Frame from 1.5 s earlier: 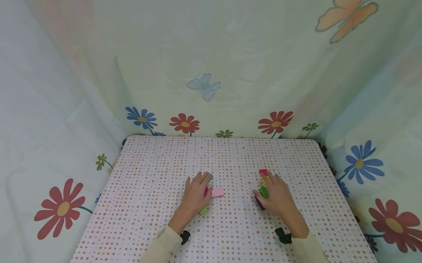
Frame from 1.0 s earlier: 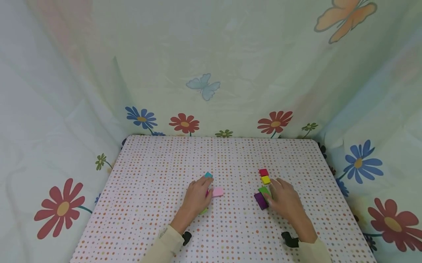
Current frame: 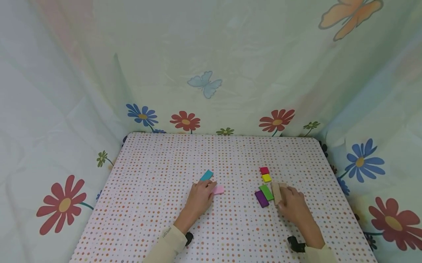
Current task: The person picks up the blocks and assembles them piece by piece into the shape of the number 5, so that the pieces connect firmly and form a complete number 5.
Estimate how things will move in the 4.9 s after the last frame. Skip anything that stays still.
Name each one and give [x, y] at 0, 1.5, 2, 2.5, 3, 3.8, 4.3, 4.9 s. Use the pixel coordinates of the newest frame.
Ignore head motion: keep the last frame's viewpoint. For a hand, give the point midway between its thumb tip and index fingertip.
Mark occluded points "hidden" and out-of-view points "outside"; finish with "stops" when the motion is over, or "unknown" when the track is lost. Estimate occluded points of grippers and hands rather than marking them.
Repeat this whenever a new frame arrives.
long plain wooden block: [284, 186] [286, 190] [286, 191] [284, 188] [262, 186] [237, 194] [237, 193] [235, 189]
left hand: [224, 188] [225, 194] [224, 196] [230, 193] stops
right hand: [291, 195] [295, 193] [298, 195] [296, 190] [275, 188] [248, 194] stops

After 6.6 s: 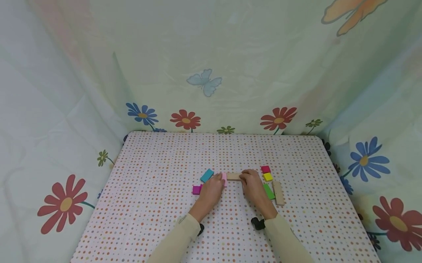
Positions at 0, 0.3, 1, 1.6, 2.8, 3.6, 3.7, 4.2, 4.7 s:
blue rectangular block: [207, 175] [207, 175] [211, 174] [211, 174] [214, 177] [225, 196] stops
long plain wooden block: [278, 193] [278, 193] [278, 192] [278, 191] [275, 186] [241, 200] stops
left hand: [233, 183] [233, 183] [221, 174] [220, 174] [223, 178] [234, 199] [234, 200] [233, 202] [229, 206]
right hand: [250, 178] [250, 178] [277, 180] [288, 191] [285, 189] [250, 203] [250, 203] [253, 206] [254, 208]

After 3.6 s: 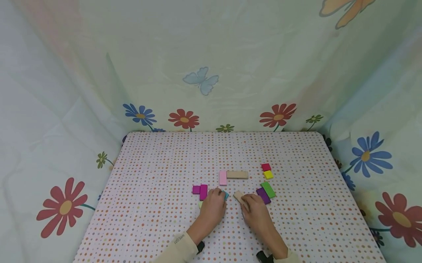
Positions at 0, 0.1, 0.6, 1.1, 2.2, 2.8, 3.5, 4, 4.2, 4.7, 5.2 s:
long plain wooden block: [241, 199] [241, 199] [242, 200] [242, 200] [241, 197] [239, 193] [239, 191] [238, 192] [238, 192] [237, 191] [236, 186]
left hand: [234, 198] [234, 199] [233, 201] [230, 205] [232, 202] [233, 198] [234, 196] [233, 195] [234, 191] [236, 192] [235, 188]
right hand: [250, 201] [251, 202] [253, 205] [255, 206] [256, 204] [254, 195] [252, 191] [251, 191] [251, 190] [249, 188] [248, 181]

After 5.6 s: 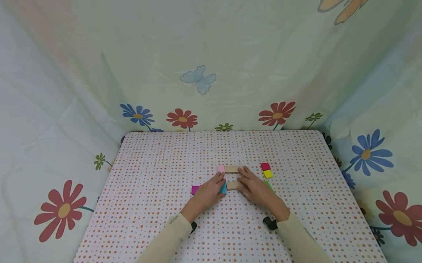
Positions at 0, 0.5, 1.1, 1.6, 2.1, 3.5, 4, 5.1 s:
yellow cube: [268, 174] [268, 174] [268, 174] [268, 174] [266, 174] [251, 170] stops
left hand: [234, 187] [234, 187] [234, 187] [234, 187] [237, 181] [245, 187] [244, 187] unknown
right hand: [247, 183] [249, 186] [248, 185] [259, 174] [274, 173] [260, 173] [258, 171] [274, 163]

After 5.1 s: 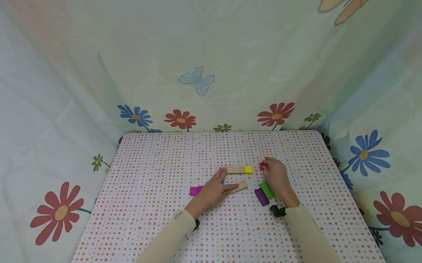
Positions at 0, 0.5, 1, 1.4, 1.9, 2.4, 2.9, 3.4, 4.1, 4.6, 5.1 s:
red cube: [262, 166] [262, 166] [262, 165] [253, 179] [250, 183] stops
right hand: [272, 164] [272, 165] [271, 164] [261, 179] [259, 183] [258, 183] [270, 183] [271, 199] [265, 202] stops

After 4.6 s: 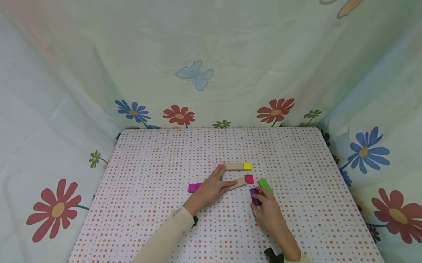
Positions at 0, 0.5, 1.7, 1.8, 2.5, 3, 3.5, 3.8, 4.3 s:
green rectangular block: [265, 186] [265, 186] [265, 186] [265, 186] [265, 186] [265, 185] [264, 186] [262, 186] [237, 204]
right hand: [262, 200] [263, 201] [259, 196] [259, 195] [265, 190] [276, 184] [273, 185] [268, 187] [244, 205]

